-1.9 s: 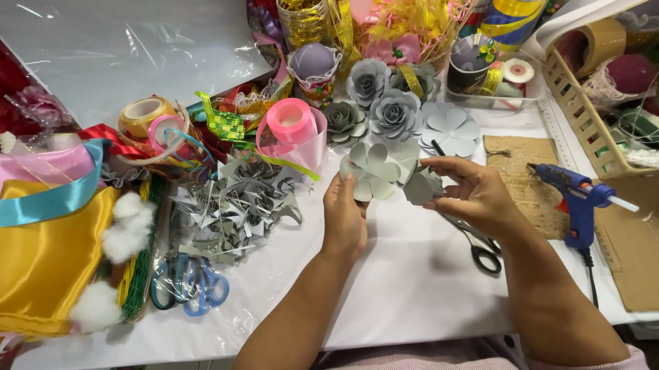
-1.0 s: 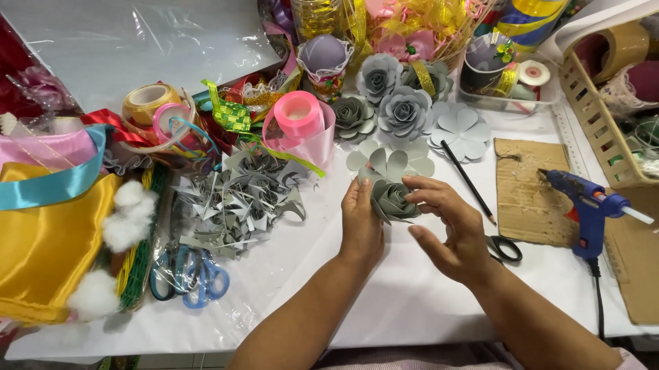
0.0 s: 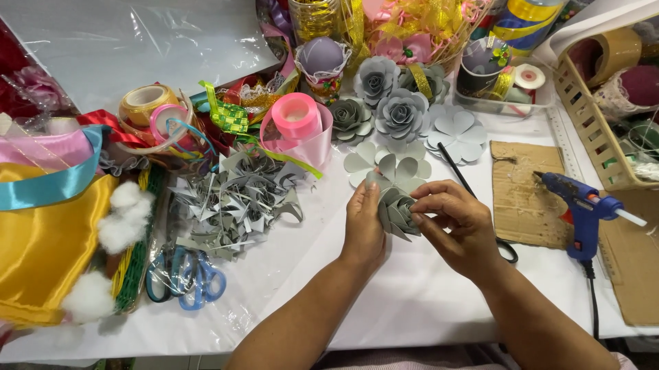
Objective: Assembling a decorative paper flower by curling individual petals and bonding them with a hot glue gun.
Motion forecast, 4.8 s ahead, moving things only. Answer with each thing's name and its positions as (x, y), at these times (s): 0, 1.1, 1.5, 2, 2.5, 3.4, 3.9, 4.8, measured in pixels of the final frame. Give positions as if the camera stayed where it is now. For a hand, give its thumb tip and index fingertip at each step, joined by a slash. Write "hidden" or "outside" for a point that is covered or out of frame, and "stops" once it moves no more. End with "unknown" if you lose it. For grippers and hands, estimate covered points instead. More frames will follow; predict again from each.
gray paper rose: (398, 211) (426, 188) (429, 187) (427, 189) (425, 191) (421, 194) stops
gray paper petal layer: (396, 180) (400, 186) (404, 187) (404, 191) (403, 194) (404, 199) stops
left hand: (374, 180)/(390, 173) (378, 182)/(392, 163) (381, 184)/(394, 166) (383, 183)/(399, 169) (383, 183)/(399, 172) (387, 187)/(400, 176) (386, 186)/(401, 175) (383, 179)/(401, 173)
right hand: (418, 215)/(414, 212) (438, 189)/(437, 190) (440, 189)/(440, 189) (438, 191)/(436, 192) (437, 191)/(435, 192) (431, 193)/(429, 195) stops

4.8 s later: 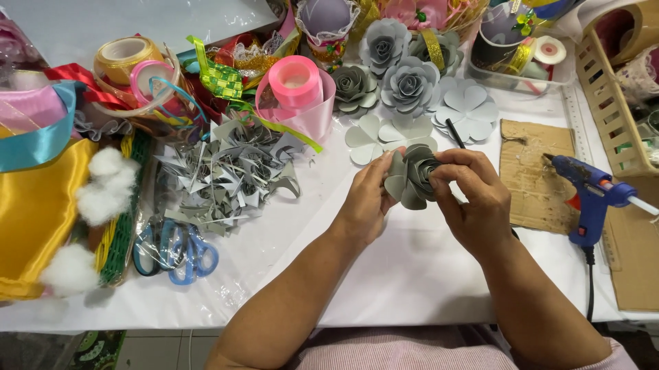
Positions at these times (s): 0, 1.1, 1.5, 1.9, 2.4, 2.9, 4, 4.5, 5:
gray paper rose: (422, 173) (418, 173) (416, 176) (413, 179) (408, 169) (413, 167) (449, 190) (458, 197) (451, 191)
gray paper petal layer: (405, 178) (403, 179) (401, 181) (403, 190) (415, 184) (427, 172) (445, 172) (456, 180) (450, 176)
left hand: (387, 154)/(405, 149) (384, 154)/(403, 150) (384, 154)/(396, 151) (415, 179)/(389, 155) (399, 162)/(389, 147) (404, 173)/(384, 123) (448, 208)/(446, 153) (458, 210)/(455, 164) (451, 204)/(444, 157)
right hand: (435, 174)/(433, 175) (433, 170)/(430, 173) (429, 172)/(428, 174) (427, 174)/(422, 175) (470, 157)/(457, 148) (453, 171)/(456, 152) (444, 208)/(464, 159) (449, 207)/(470, 167) (441, 203)/(458, 162)

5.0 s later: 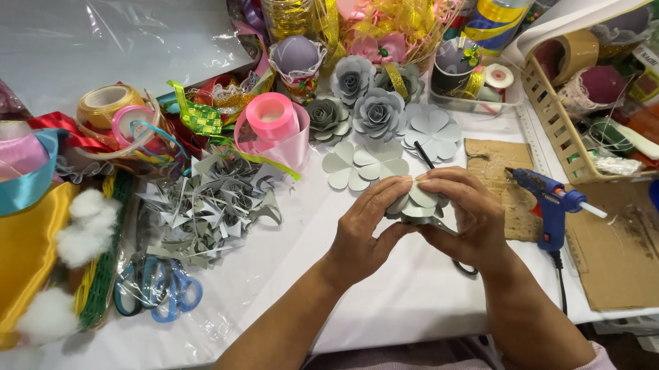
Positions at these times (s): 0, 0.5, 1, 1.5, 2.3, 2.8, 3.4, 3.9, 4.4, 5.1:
gray paper rose: (417, 210) (403, 200) (384, 199) (380, 204) (397, 203) (381, 197) (374, 190) (377, 187) (385, 194) (391, 211)
gray paper petal layer: (415, 196) (383, 197) (370, 198) (369, 205) (410, 199) (398, 198) (396, 192) (396, 193) (385, 182) (406, 204)
blue hot glue gun: (550, 195) (550, 195) (550, 195) (550, 195) (550, 195) (550, 195) (550, 195) (550, 195) (551, 195) (574, 257)
left hand: (417, 222)/(406, 180) (355, 178)/(392, 164) (346, 177)/(387, 164) (352, 183)/(391, 174) (396, 211)/(384, 163) (376, 208)/(366, 168) (361, 186)/(370, 158) (368, 181)/(380, 170) (389, 203)/(361, 158) (391, 228)/(376, 152)
right hand: (411, 222)/(422, 183) (406, 214)/(409, 175) (394, 213)/(393, 193) (385, 220)/(385, 204) (432, 195)/(444, 171) (417, 209)/(429, 173) (426, 197)/(429, 172) (546, 232)/(559, 224) (533, 215)/(551, 213) (554, 264)/(543, 251)

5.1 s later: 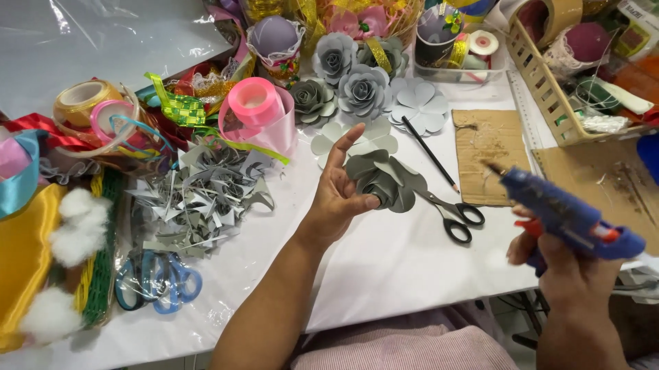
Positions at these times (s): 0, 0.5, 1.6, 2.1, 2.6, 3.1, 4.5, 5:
gray paper rose: (378, 186) (392, 197) (399, 202) (398, 202) (400, 201) (384, 187) (374, 180) (376, 181)
blue hot glue gun: (561, 217) (488, 228) (482, 223) (480, 222) (478, 221) (477, 224) (446, 226) (452, 222)
left hand: (378, 202)/(359, 129) (391, 216)/(370, 131) (398, 223)/(374, 133) (399, 222)/(375, 133) (400, 223)/(376, 134) (382, 198)/(362, 129) (365, 179)/(358, 145) (366, 181)/(358, 146)
right hand: (542, 225)/(531, 214) (480, 245)/(480, 227) (475, 239)/(477, 224) (474, 238)/(476, 226) (473, 236)/(476, 226) (467, 241)/(471, 224) (443, 239)/(452, 222) (447, 234)/(457, 219)

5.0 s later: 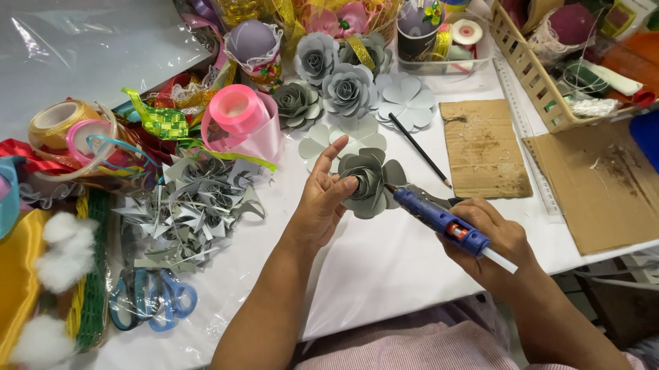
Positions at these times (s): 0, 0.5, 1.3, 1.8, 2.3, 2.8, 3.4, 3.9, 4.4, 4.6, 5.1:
gray paper rose: (364, 182) (349, 167) (344, 165) (342, 160) (343, 157) (334, 152) (335, 152) (334, 156) (329, 155) stops
gray paper petal layer: (379, 181) (367, 168) (362, 165) (359, 159) (360, 157) (354, 152) (355, 151) (354, 160) (347, 163) stops
blue hot glue gun: (440, 221) (522, 187) (552, 165) (497, 193) (435, 193) (463, 182) (436, 176) (419, 176) (431, 197) (419, 199) (395, 199)
left hand: (352, 183)/(344, 147) (336, 167)/(333, 137) (331, 164)/(346, 141) (327, 158)/(347, 142) (335, 160)/(327, 137) (314, 155)/(334, 144) (315, 155)/(334, 147) (313, 152)/(339, 146) (310, 152)/(335, 144) (309, 151)/(335, 144) (313, 147)/(324, 153)
right hand: (437, 233)/(446, 217) (507, 196)/(501, 194) (545, 175)/(522, 184) (488, 209)/(470, 206) (435, 212)/(424, 214) (460, 206)/(433, 196) (434, 204)/(409, 186) (419, 197)/(401, 174) (428, 217)/(414, 207) (421, 213)/(416, 218) (404, 213)/(408, 218)

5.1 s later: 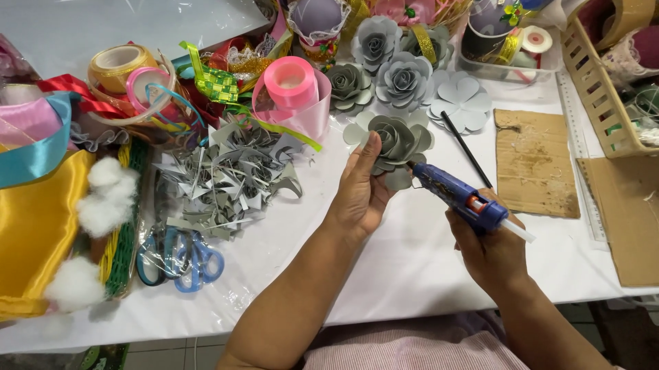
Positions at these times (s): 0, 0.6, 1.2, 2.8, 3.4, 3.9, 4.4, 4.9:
gray paper rose: (389, 141) (392, 143) (393, 141) (389, 137) (413, 154) (430, 175) (425, 167) (419, 161)
gray paper petal layer: (403, 154) (406, 153) (409, 149) (408, 146) (427, 145) (430, 158) stops
blue hot glue gun: (459, 196) (453, 199) (449, 198) (590, 183) stops
left hand: (378, 131)/(381, 139) (381, 133)/(381, 138) (384, 136)/(379, 138) (379, 134)/(387, 129) (412, 149)/(403, 132) (445, 197)/(428, 142) (430, 169)/(429, 160) (419, 159)/(422, 150)

